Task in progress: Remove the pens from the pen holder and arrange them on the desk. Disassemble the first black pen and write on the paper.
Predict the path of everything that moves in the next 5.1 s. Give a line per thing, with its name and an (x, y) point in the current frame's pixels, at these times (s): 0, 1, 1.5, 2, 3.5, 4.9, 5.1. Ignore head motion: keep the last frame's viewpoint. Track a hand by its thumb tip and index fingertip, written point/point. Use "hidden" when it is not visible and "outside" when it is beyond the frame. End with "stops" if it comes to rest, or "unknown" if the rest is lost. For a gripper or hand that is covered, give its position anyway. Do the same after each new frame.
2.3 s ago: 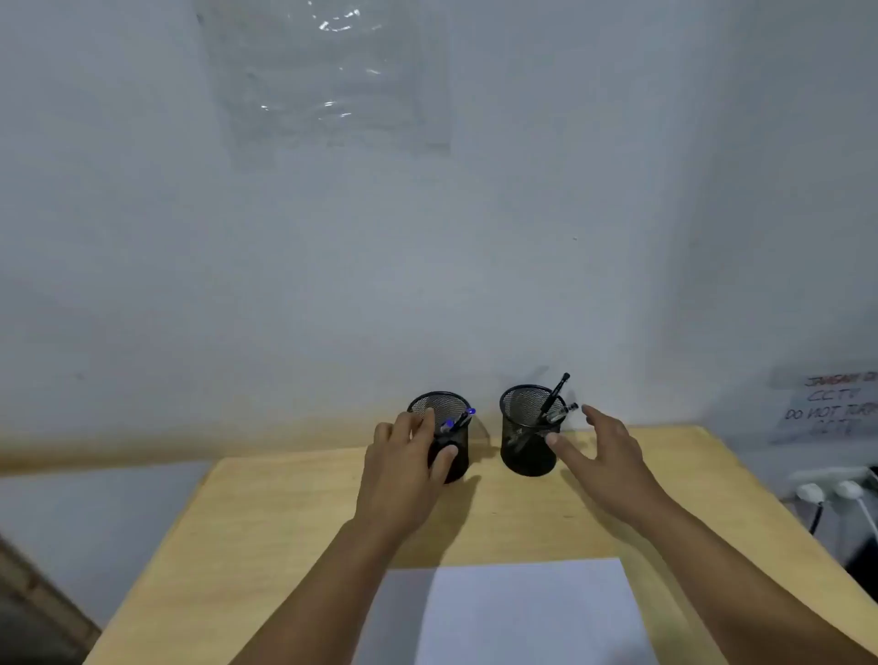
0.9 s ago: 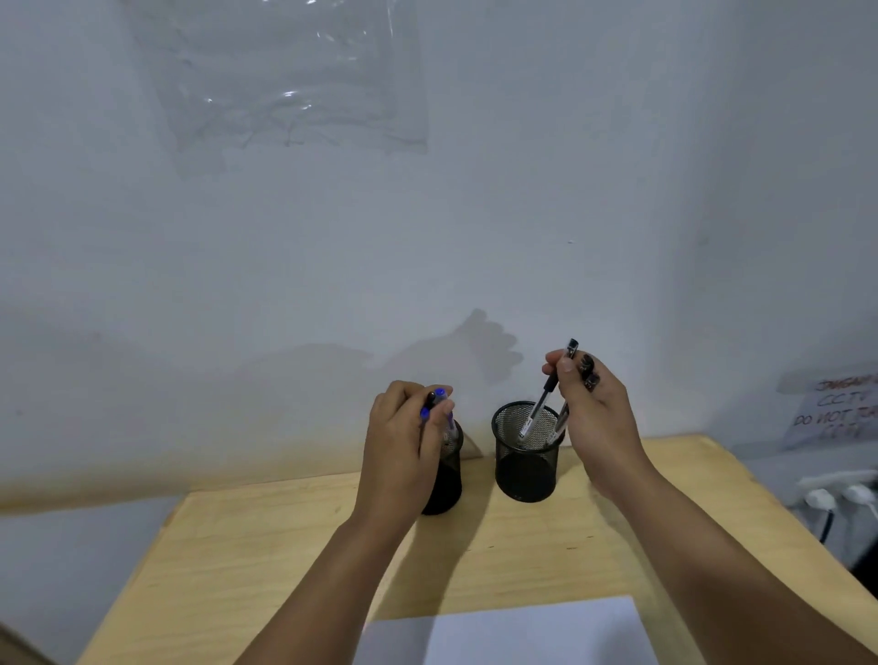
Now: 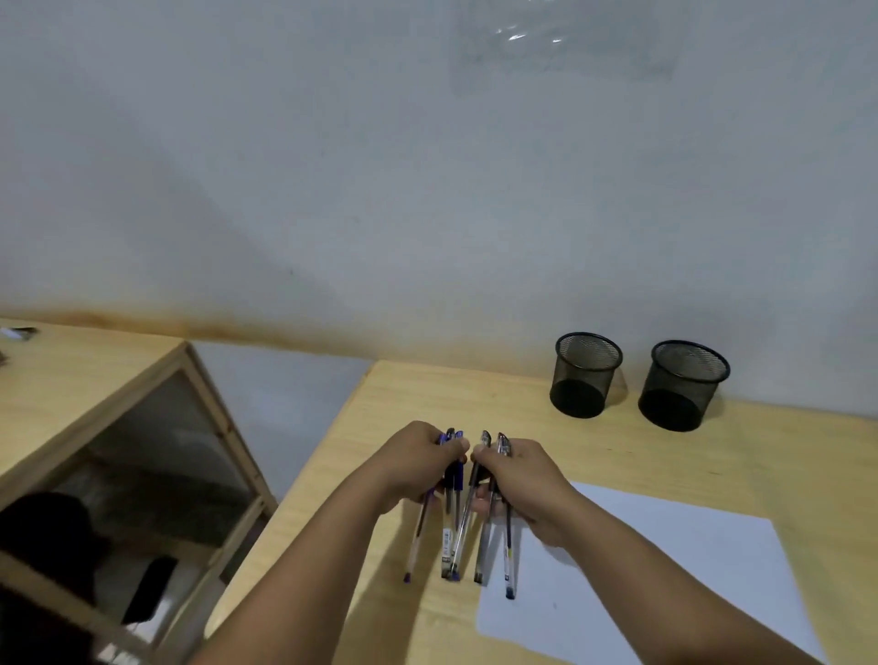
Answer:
black pen with clear barrel: (451, 514) (406, 512) (402, 500) (507, 507) (569, 501) (588, 532) (600, 518)
black pen with barcode label: (508, 518) (470, 541) (471, 530) stops
blue capped pen: (447, 505) (421, 511) stops
blue capped pen: (421, 518) (412, 525) (401, 520) stops
black capped pen: (487, 514) (456, 511) stops
black capped pen: (469, 503) (444, 497) (436, 494) stops
clear pen cap with black clip: hidden (417, 464) (425, 450) (494, 439) (529, 484) (487, 451) (487, 455)
left hand: (465, 436)/(449, 470) (414, 497)/(403, 457) (411, 478)/(406, 461) (501, 468)/(494, 456) (537, 489)/(539, 483) (507, 481)/(507, 462) (527, 581)/(522, 546)
right hand: (475, 445)/(471, 469) (455, 461)/(456, 457) (459, 481)/(449, 469) (503, 511)/(507, 498) (548, 496)/(549, 504) (592, 520)/(587, 490) (589, 518)/(585, 498)

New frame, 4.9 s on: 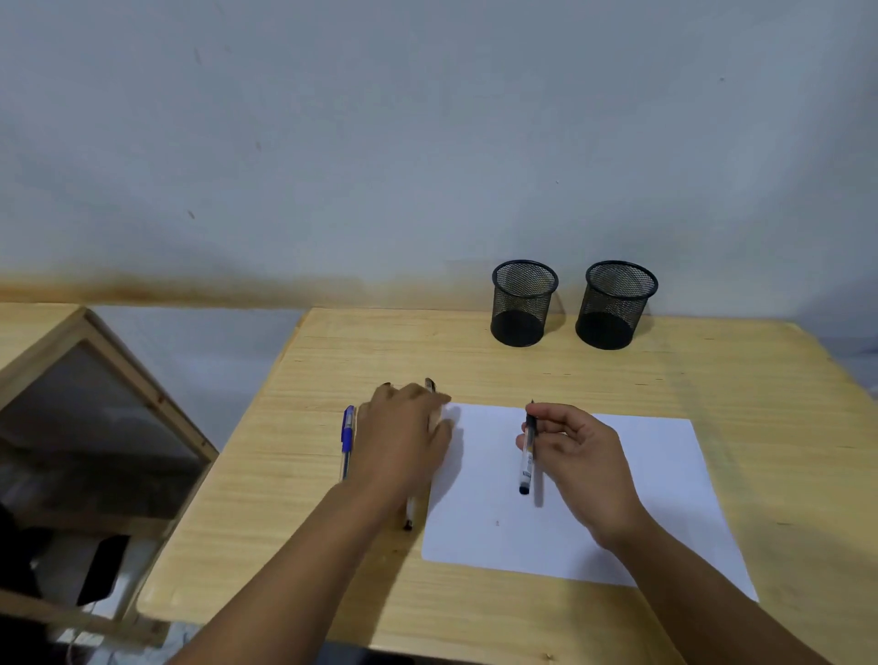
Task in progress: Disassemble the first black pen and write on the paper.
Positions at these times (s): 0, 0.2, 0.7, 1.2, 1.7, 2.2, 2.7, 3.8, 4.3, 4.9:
black pen with clear barrel: (528, 452) (539, 438) (581, 414) (510, 389) (505, 388) (502, 392) (505, 393) (506, 392) (505, 390) (518, 387)
left hand: (449, 414)/(449, 397) (472, 505)/(467, 474) (479, 537)/(467, 491) stops
right hand: (532, 441)/(526, 414) (529, 439)/(525, 422) (549, 424)/(540, 414) (475, 402)/(477, 393) (469, 400)/(478, 401) (465, 401)/(473, 403) (467, 403)/(477, 404) (469, 403)/(479, 403) (471, 401)/(481, 403) (480, 395)/(490, 399)

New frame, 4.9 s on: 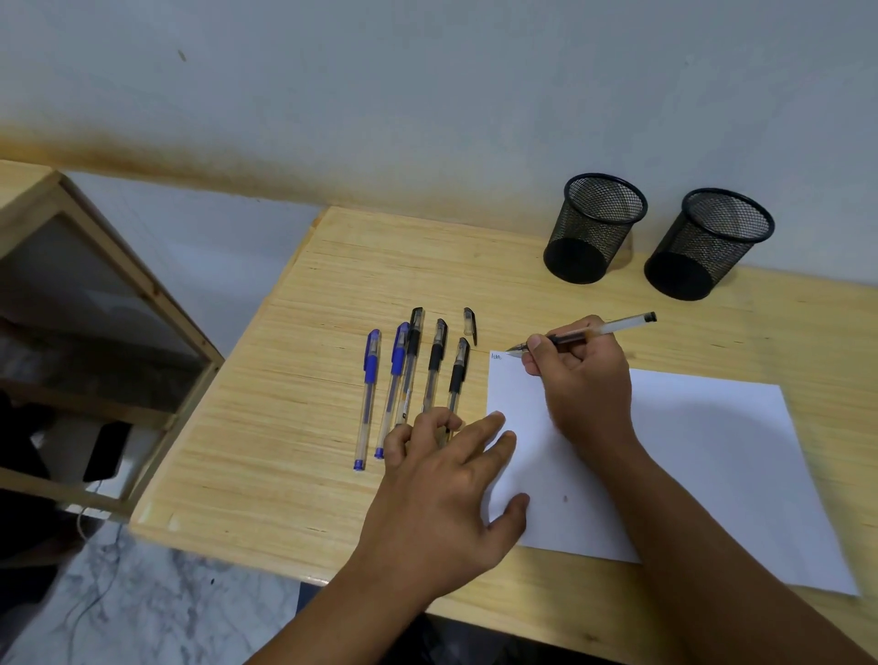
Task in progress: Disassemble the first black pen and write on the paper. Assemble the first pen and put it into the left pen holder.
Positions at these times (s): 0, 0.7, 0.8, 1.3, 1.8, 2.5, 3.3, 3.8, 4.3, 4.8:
black pen with clear barrel: (583, 333) (649, 366) (663, 381) (715, 448) (763, 432) (765, 422) (741, 460) (717, 364) (733, 233) (647, 215)
clear pen cap with black clip: (471, 325) (471, 325) (471, 325) (493, 316) (521, 304) (627, 405) (649, 441) (653, 415) hidden hidden
left hand: (523, 500)/(509, 445) (525, 496)/(517, 428) (530, 484)/(520, 416) (458, 310)/(490, 302) (507, 302)/(518, 292) (599, 408)/(618, 383) (604, 437)/(625, 415) (633, 442)/(642, 413) (593, 259)/(565, 228) (616, 240)/(575, 204)
right hand: (535, 336)/(546, 342) (600, 361)/(595, 367) (614, 379)/(611, 386) (667, 448)/(660, 449) (703, 430)/(702, 425) (700, 422)/(706, 415) (698, 463)/(673, 444) (689, 401)/(704, 386) (750, 265)/(752, 255) (668, 191)/(655, 200)

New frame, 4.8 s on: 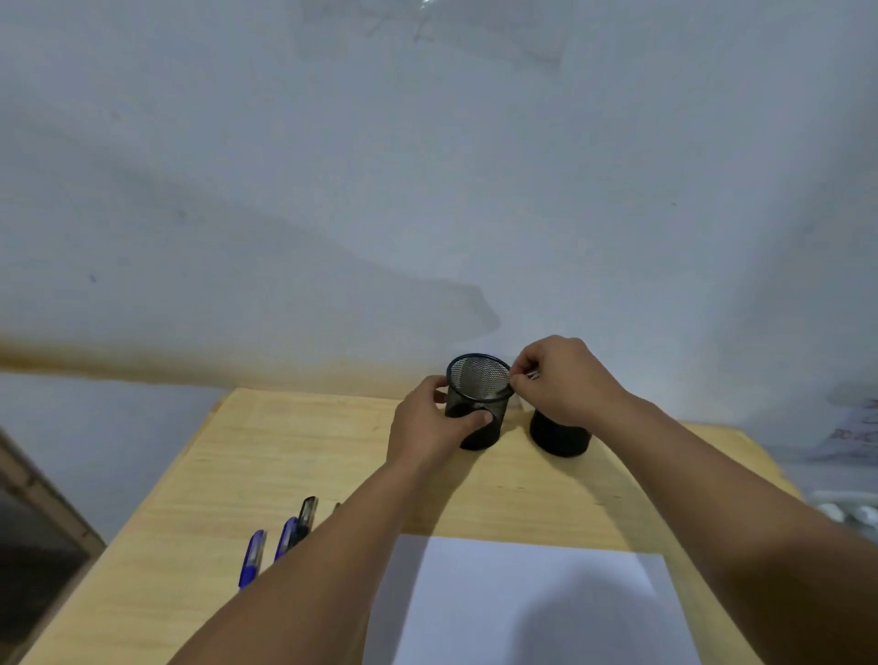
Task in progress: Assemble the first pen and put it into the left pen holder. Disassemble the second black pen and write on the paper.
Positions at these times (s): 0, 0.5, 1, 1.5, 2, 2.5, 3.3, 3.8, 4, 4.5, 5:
black pen with barcode label: (328, 648) (328, 648) (328, 648) (320, 657) outside outside outside outside outside (471, 551) (445, 517)
clear pen cap with black clip: hidden hidden hidden hidden (378, 581) (413, 597) (341, 568) (343, 575) stops
left hand: (489, 413)/(454, 380) (478, 414)/(441, 376) (360, 489)/(365, 478) (327, 535)/(362, 541) (372, 574)/(383, 561) (411, 596)/(421, 586) (347, 564)/(344, 556) (371, 649)/(373, 617) outside/(389, 663) outside/(389, 653) outside/(386, 660)
right hand: (518, 374)/(511, 380) (499, 377)/(521, 345) (350, 563)/(373, 567) (336, 613)/(333, 616) (425, 633)/(397, 627) (427, 620)/(420, 631) (476, 629)/(468, 605) (479, 644)/(460, 607) (473, 636)/(472, 589) (432, 543)/(435, 527) (412, 520)/(423, 520)

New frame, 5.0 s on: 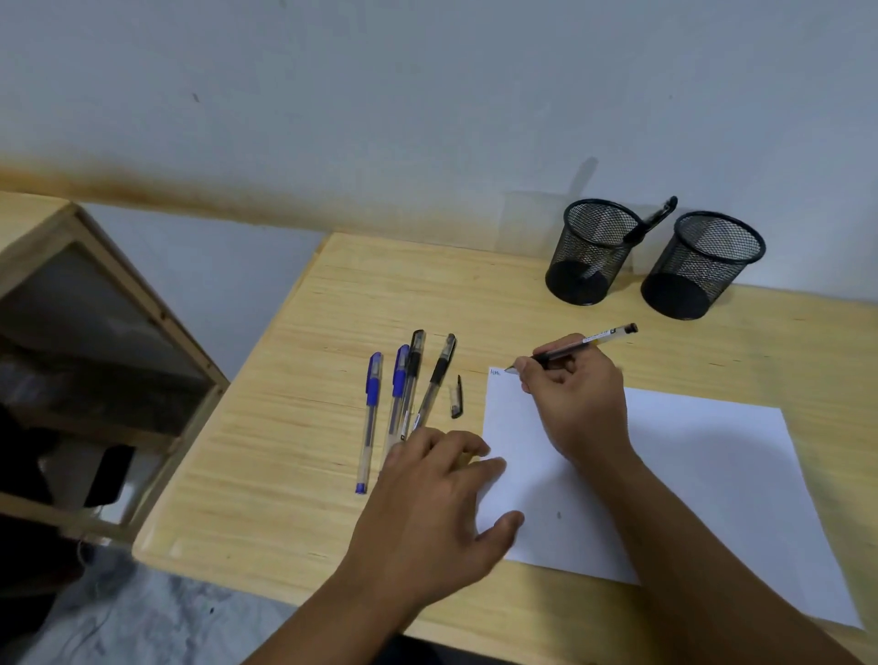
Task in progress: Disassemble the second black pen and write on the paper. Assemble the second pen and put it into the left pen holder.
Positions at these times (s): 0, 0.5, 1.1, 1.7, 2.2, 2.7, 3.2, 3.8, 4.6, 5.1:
black pen with barcode label: (573, 347) (568, 350) (573, 348) (573, 348) (573, 347) (572, 350) (595, 344) (710, 447) (807, 527) (791, 548)
clear pen cap with black clip: (457, 398) (457, 398) (457, 398) (457, 398) (457, 398) (457, 398) (457, 398) (477, 407) (509, 421) (622, 520)
left hand: (520, 516)/(500, 463) (518, 517)/(500, 468) (519, 516)/(501, 467) (519, 517)/(502, 466) (519, 515)/(502, 464) (519, 515)/(502, 465) (520, 513)/(500, 460) (469, 397)/(461, 388) (504, 425)/(512, 401) (617, 525)/(621, 487)
right hand: (522, 358)/(533, 359) (516, 361)/(525, 364) (518, 359)/(529, 361) (520, 359)/(531, 360) (520, 360)/(533, 360) (522, 364)/(536, 364) (541, 352)/(549, 354) (620, 445)/(630, 448) (686, 507)/(693, 510) (645, 529)/(661, 519)

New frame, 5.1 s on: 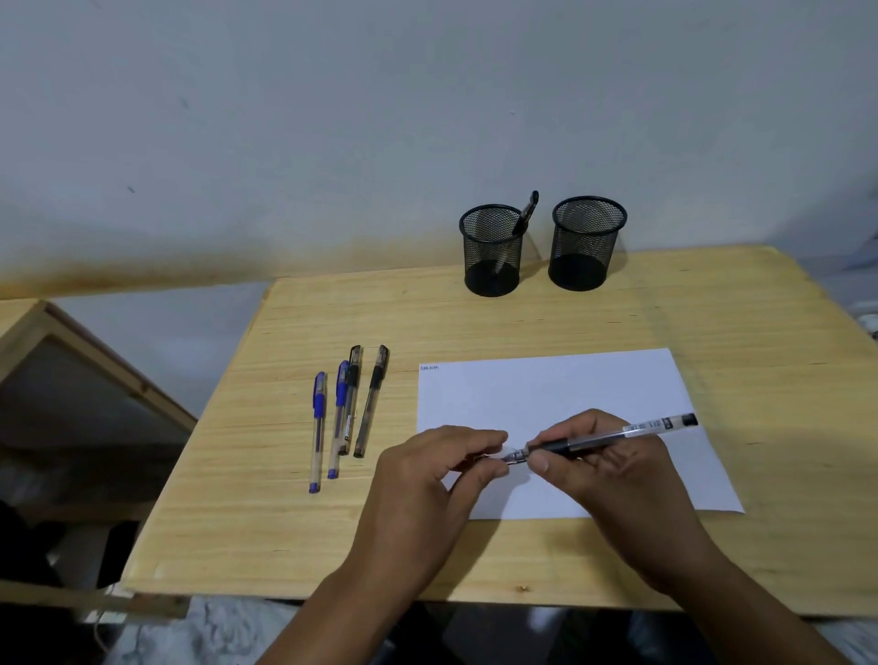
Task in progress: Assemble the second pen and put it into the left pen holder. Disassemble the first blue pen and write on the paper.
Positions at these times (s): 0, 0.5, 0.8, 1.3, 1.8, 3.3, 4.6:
black pen with barcode label: (602, 439) (595, 442) (592, 448) (556, 401) (539, 229) (492, 225) (492, 225)
blue capped pen: (339, 420) (339, 420) (339, 420) (339, 420) (339, 420) (339, 420) (444, 385)
clear pen cap with black clip: (510, 458) (513, 457) (516, 468) (503, 439) hidden hidden hidden
left hand: (501, 460)/(503, 430) (492, 470)/(494, 437) (494, 479)/(499, 462) (487, 453)/(489, 436) (484, 292)/(467, 277) (342, 347)/(330, 342) (406, 355)/(404, 351)
right hand: (528, 460)/(534, 448) (545, 457)/(540, 446) (540, 463)/(534, 452) (519, 422)/(543, 410) (564, 252)/(552, 244) (378, 388)/(376, 393) (438, 381)/(433, 385)

